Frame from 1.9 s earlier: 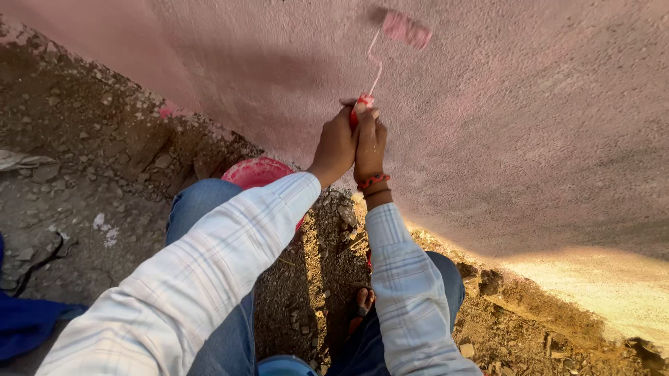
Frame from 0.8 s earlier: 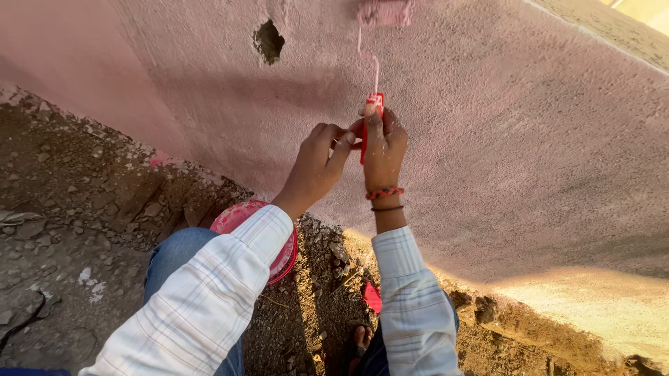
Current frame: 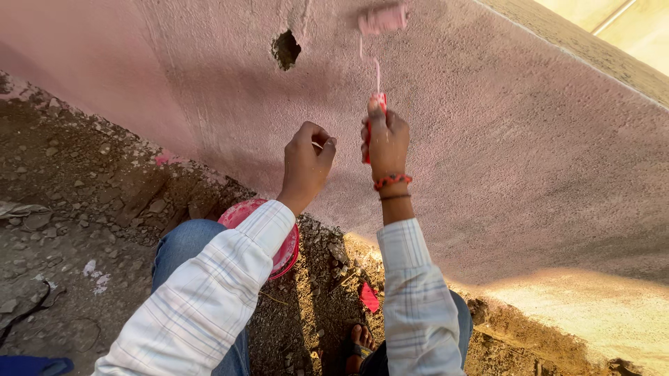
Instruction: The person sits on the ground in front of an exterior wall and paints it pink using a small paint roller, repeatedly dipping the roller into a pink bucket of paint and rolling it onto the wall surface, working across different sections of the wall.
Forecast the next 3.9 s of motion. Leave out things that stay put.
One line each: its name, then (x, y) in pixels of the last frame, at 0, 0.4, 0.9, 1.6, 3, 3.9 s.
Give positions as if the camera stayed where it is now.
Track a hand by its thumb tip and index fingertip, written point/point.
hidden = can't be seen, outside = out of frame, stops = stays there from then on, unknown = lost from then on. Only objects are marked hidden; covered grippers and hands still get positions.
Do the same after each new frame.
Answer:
small paint roller with red handle: (377, 75) (380, 56) (435, 60) (447, 107) (510, 109) (567, 145)
left hand: (334, 140)/(326, 138) (327, 149)/(326, 147) (338, 153)/(335, 145) (328, 153)/(324, 144) (327, 167)/(325, 161) (334, 169)/(332, 164)
right hand: (372, 98)/(364, 122) (379, 77)/(367, 102) (436, 74)/(409, 97) (449, 135)/(433, 158) (522, 133)/(533, 168) (581, 167)/(600, 198)

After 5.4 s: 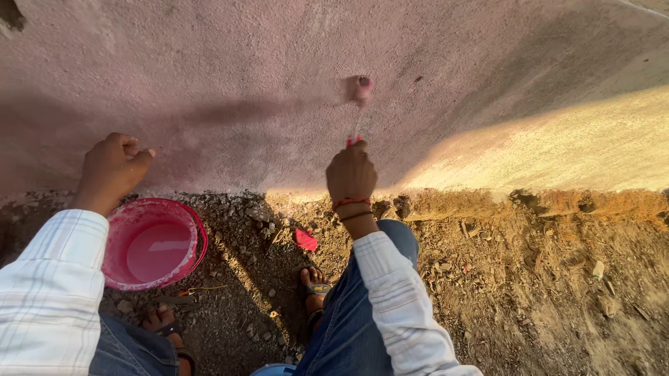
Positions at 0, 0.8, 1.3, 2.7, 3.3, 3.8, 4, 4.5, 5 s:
small paint roller with red handle: (358, 117) (267, 202) (285, 191) hidden (252, 277) (263, 278) (263, 275) (269, 283) (269, 272)
pink paint bucket: (153, 244) (153, 244) (154, 239) (229, 286) (230, 292) (229, 293) (229, 294) (231, 294) (233, 291)
left hand: (154, 152)/(133, 142) (140, 268)/(134, 279) (135, 262)/(129, 253) (202, 286)/(204, 287) (205, 285)/(196, 285) (197, 272)/(195, 282) (195, 270)/(193, 279) (197, 270)/(195, 277) (202, 266)/(200, 271)
right hand: (344, 152)/(355, 154) (283, 213)/(288, 205) (299, 207)/(308, 195) (248, 285)/(249, 285) (269, 283)/(264, 274) (286, 277)/(285, 270) (287, 277)/(281, 267) (290, 289)/(294, 282) (292, 282)/(296, 275)

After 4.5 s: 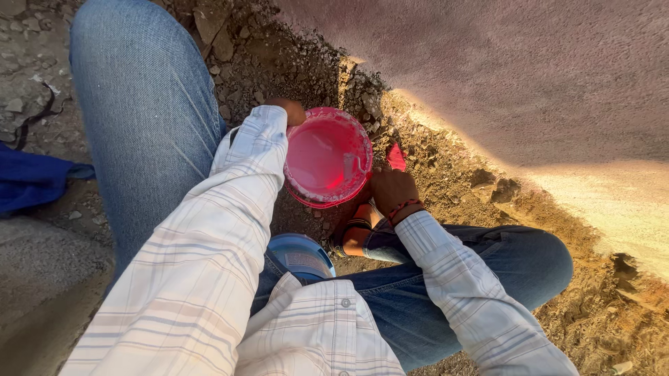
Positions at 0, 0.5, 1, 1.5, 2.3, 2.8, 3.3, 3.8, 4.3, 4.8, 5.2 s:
small paint roller with red handle: (358, 171) (363, 162) (364, 163) (396, 133) (587, 96) (537, 101) (637, 60) (588, 71) (487, 113) (471, 116) (445, 124)
left hand: (303, 117)/(296, 122) (309, 116)/(302, 120) (313, 118)/(307, 121) (308, 118)/(300, 121) (305, 128)/(287, 132) (298, 132)/(283, 137) (306, 132)/(284, 142) (305, 133)/(288, 142) (302, 132)/(286, 142) (300, 133)/(284, 143) (298, 132)/(282, 136)
right hand: (372, 188)/(378, 185) (377, 184)/(383, 180) (378, 188)/(381, 188) (408, 164)/(406, 148) (540, 131)/(559, 125) (501, 132)/(518, 126) (585, 90)/(593, 81) (537, 111)/(553, 105) (460, 134)/(459, 134) (442, 139)/(443, 135) (429, 138)/(422, 142)

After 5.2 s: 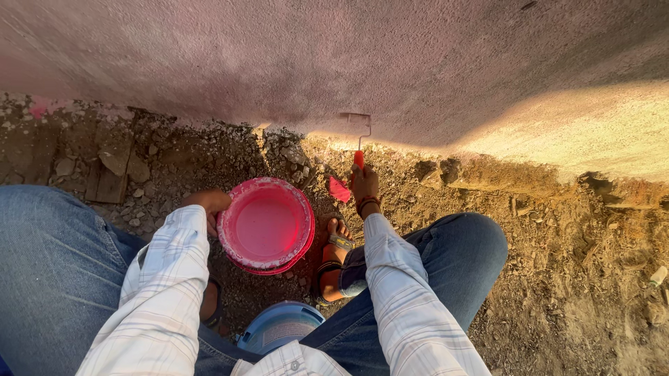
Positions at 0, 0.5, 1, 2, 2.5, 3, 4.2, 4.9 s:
small paint roller with red handle: (361, 142) (351, 140) (349, 136) (336, 123) (336, 122) (338, 141) (307, 145) (311, 147)
right hand: (354, 159)/(350, 165) (345, 161)/(341, 164) (342, 156)/(339, 164) (331, 147)/(341, 150) (331, 148)/(339, 152) (332, 150)/(332, 158) (309, 145)/(308, 149) (314, 145)/(313, 147)

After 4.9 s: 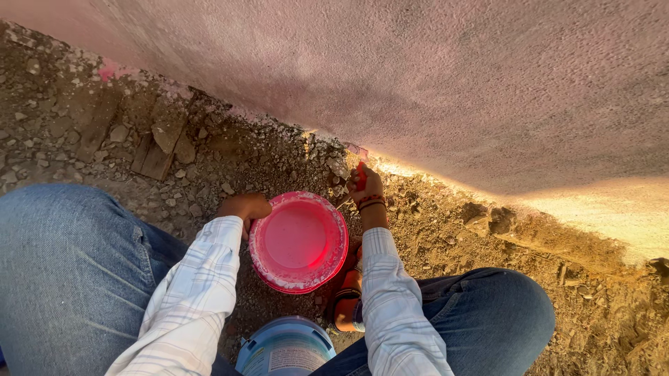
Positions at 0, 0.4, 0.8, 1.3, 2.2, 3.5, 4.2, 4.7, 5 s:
small paint roller with red handle: (361, 163) (360, 164) (366, 163) (364, 167) (382, 164) (397, 179) (478, 117) (444, 116) (425, 117)
pink paint bucket: (299, 242) (298, 243) (298, 243) (296, 245) (296, 245) (290, 247) (303, 232) (310, 233) (310, 237)
left hand: (267, 209)/(259, 218) (269, 209)/(261, 214) (269, 210)/(258, 216) (267, 213)/(257, 221) (265, 214)/(259, 227) (265, 222)/(255, 233) (275, 201)/(269, 200) (279, 203)/(273, 206) (276, 210)/(271, 216)
right hand: (365, 162)/(363, 163) (361, 164)/(358, 166) (366, 165)/(365, 167) (365, 165)/(363, 167) (385, 166)/(383, 168) (400, 174)/(400, 178) (491, 130)/(479, 131) (466, 121)/(441, 130) (455, 123)/(426, 130)

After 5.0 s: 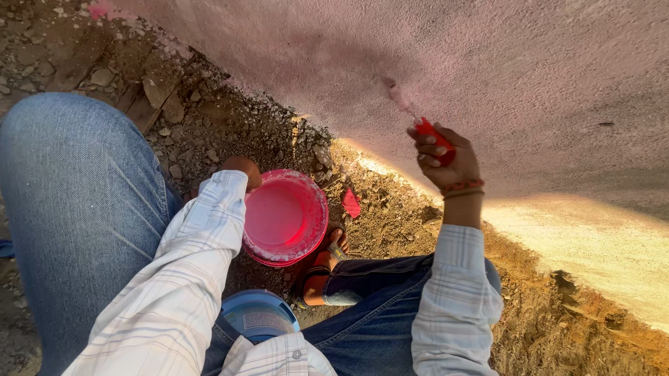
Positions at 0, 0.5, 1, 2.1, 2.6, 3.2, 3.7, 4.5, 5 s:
small paint roller with red handle: (415, 117) (388, 118) (353, 128) (313, 138) (308, 130) (305, 129) (308, 129) (319, 133) (312, 130)
pink paint bucket: (283, 217) (287, 219) (289, 221) (283, 229) (281, 228) stops
left hand: (254, 186)/(248, 192) (258, 197)/(250, 196) (261, 197)/(253, 195) (255, 209)/(241, 211) (251, 209)/(236, 211) (250, 208)/(234, 214) (249, 209)/(231, 217) (248, 207)/(231, 215) (250, 204)/(232, 212)
right hand: (439, 125)/(413, 128) (406, 124)/(388, 126) (361, 124)/(353, 126) (316, 130)/(313, 132) (306, 127)/(301, 131) (306, 128)/(301, 132) (308, 125)/(307, 127) (318, 128)/(317, 130) (308, 133)/(305, 133)

